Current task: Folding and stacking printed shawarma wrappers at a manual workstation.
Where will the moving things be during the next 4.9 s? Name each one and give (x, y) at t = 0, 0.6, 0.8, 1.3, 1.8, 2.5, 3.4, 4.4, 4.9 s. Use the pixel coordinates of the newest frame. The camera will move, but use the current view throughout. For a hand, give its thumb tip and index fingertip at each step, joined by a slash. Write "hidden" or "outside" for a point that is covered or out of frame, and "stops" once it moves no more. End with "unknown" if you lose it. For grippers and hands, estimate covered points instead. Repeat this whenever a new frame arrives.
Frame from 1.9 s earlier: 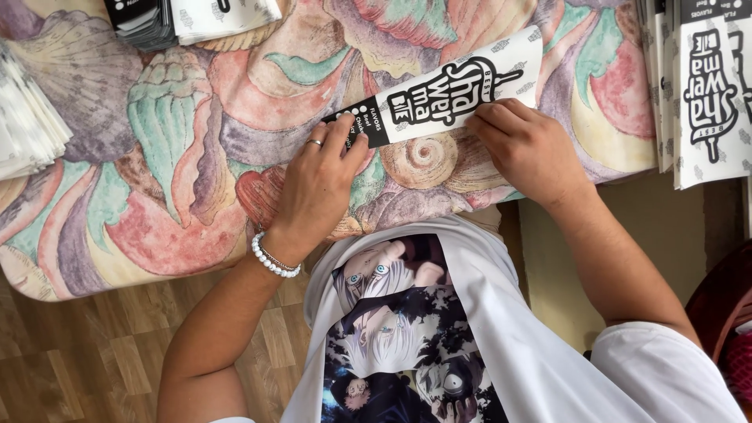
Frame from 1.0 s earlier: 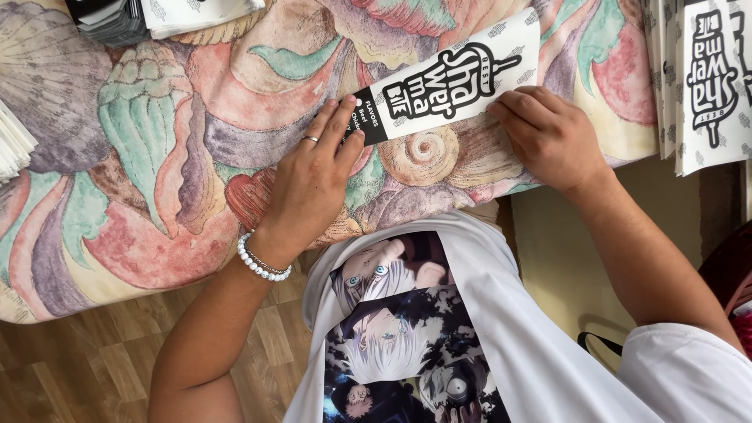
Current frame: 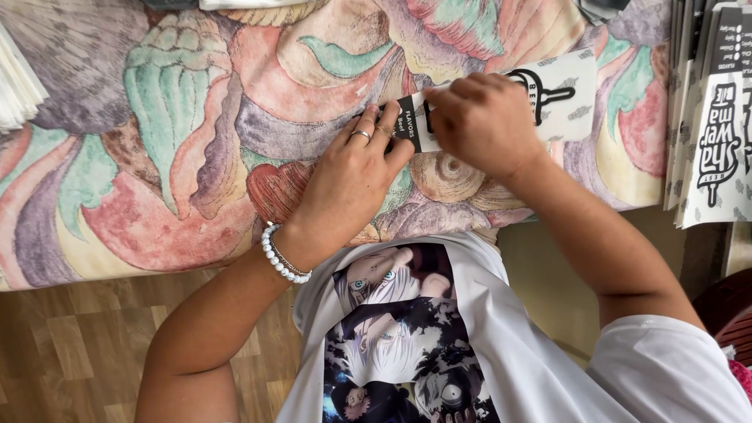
printed shawarma wrapper: (484, 108) (465, 106) (467, 103) (471, 107) (479, 105) (472, 107) (518, 126) (570, 183) outside
left hand: (393, 155)/(395, 151) (389, 160)/(435, 137) (397, 162)/(425, 144) (375, 157)/(405, 147) (386, 158)/(411, 146) (382, 165)/(429, 144) (446, 133)/(448, 135) (542, 148)/(489, 153) outside
right hand: (442, 97)/(425, 107) (534, 94)/(534, 92) (504, 148)/(491, 145) (541, 143)/(525, 141) (430, 121)/(413, 111) (509, 152)/(492, 146) (479, 148)/(499, 114) (623, 171)/(619, 168) outside

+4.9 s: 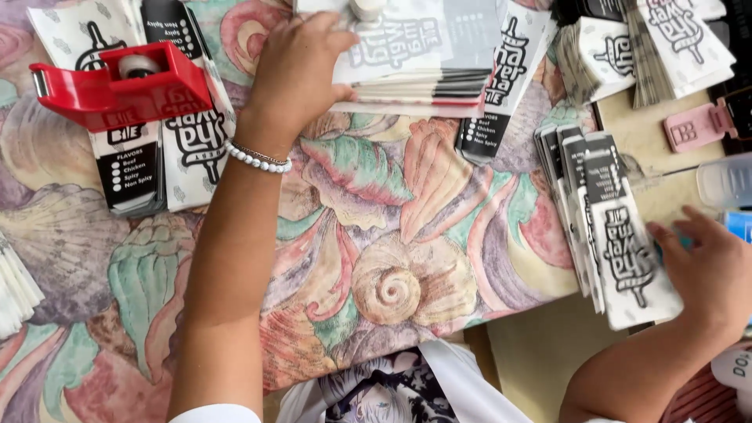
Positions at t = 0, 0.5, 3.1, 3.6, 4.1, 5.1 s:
printed shawarma wrapper: (411, 41) (412, 10) (400, 13) (418, 4) outside (373, 138)
left hand: (358, 92)/(359, 36) (336, 27)/(329, 10) (324, 13)/(301, 1) unknown
right hand: (658, 218)/(683, 208) (372, 39)/(372, 26) outside unknown

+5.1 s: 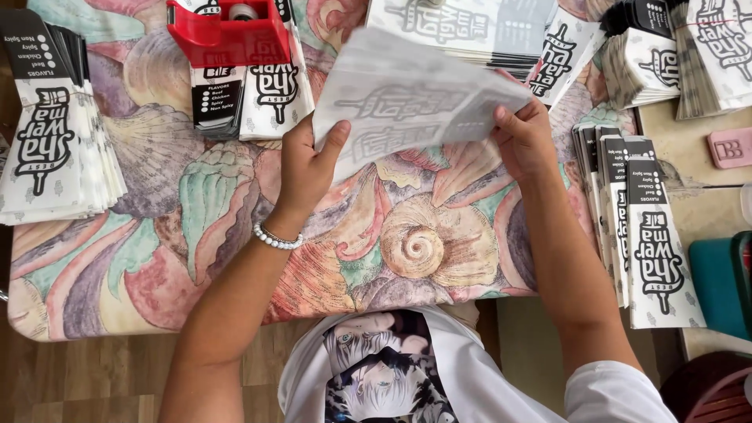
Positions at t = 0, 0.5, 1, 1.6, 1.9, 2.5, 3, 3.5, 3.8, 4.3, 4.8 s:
printed shawarma wrapper: (417, 108) (412, 110) (418, 106) (417, 105) (417, 106) (417, 100) (416, 153) (405, 228) stops
left hand: (351, 120)/(352, 119) (356, 131)/(352, 114) (355, 124)/(354, 109) (353, 122)/(354, 110) (355, 124)/(356, 114) (355, 126)/(358, 114) (360, 179)/(353, 197) (351, 166)/(354, 162) (349, 163)/(350, 164) (344, 164)/(345, 169) (347, 164)/(344, 173)
right hand: (489, 106)/(495, 81) (482, 112)/(495, 73) (477, 113)/(490, 77) (479, 116)/(500, 70) (473, 118)/(488, 80) (446, 58)/(455, 41) (440, 88)/(437, 92) (395, 170)/(394, 167) (399, 171)/(398, 170) (412, 175)/(399, 172) (405, 178)/(389, 174)

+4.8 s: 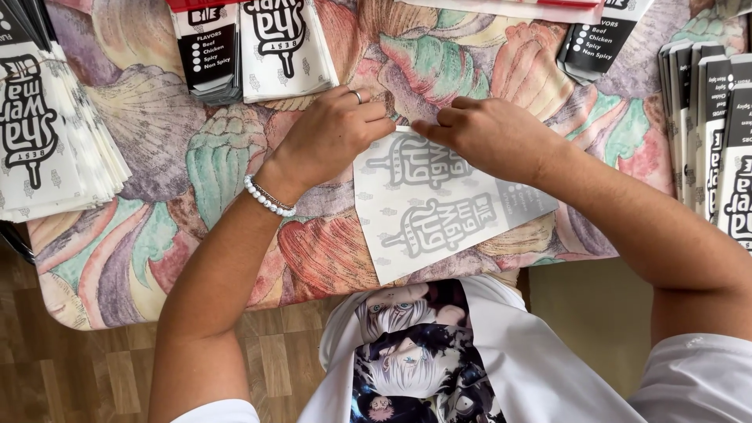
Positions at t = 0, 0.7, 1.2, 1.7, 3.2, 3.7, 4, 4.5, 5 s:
left hand: (376, 123)/(373, 134) (353, 132)/(364, 128) (384, 154)/(401, 130) (390, 160)/(403, 129) (391, 153)/(437, 130) (404, 157)/(431, 135) (388, 154)/(412, 130) (387, 155)/(415, 132) (465, 169)/(456, 120)
right hand: (448, 135)/(428, 132) (454, 131)/(407, 127) (452, 132)/(429, 139) (533, 129)/(512, 132) (547, 154)/(522, 141) (467, 153)/(452, 142) (526, 152)/(523, 150) (459, 149)/(455, 145) (545, 146)/(541, 149)

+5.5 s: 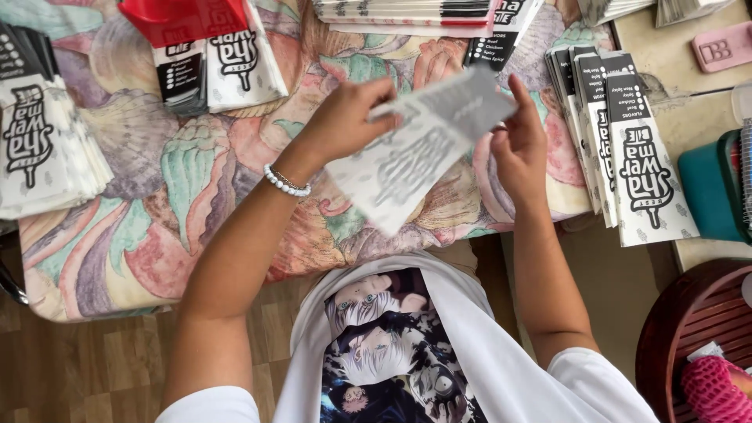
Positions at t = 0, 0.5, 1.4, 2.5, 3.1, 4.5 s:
printed shawarma wrapper: (421, 147) (386, 86) (396, 123) (400, 151) stops
left hand: (400, 120)/(389, 118) (344, 124)/(348, 91) (315, 131)/(318, 123) (329, 187)/(334, 184) (329, 188)/(336, 186) (337, 192)/(345, 183)
right hand: (498, 132)/(514, 84) (440, 96)/(448, 104) (363, 186)/(363, 179) (360, 178)/(362, 178) (365, 181)/(366, 182) (418, 173)/(419, 175)

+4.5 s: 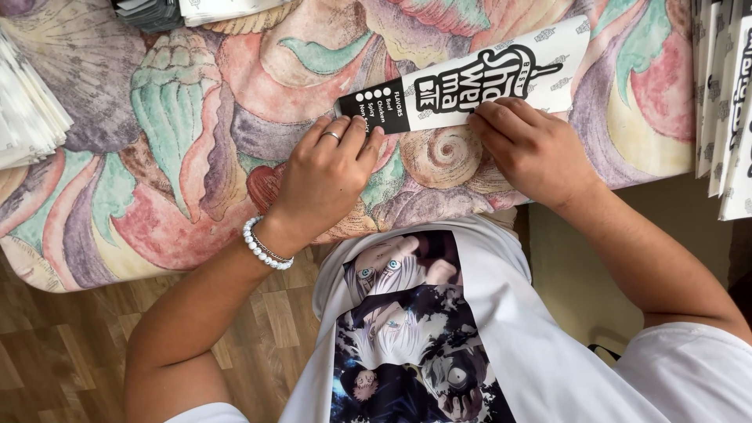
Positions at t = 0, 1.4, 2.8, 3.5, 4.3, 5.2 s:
left hand: (370, 148)/(379, 133) (381, 142)/(403, 103) (371, 137)/(407, 125) (387, 132)/(403, 124) (382, 129)/(401, 120) (369, 132)/(396, 105)
right hand: (482, 124)/(481, 125) (476, 129)/(471, 118) (539, 110)/(517, 109) (514, 101)/(505, 101) (522, 37)/(511, 37) (552, 118)/(547, 121)

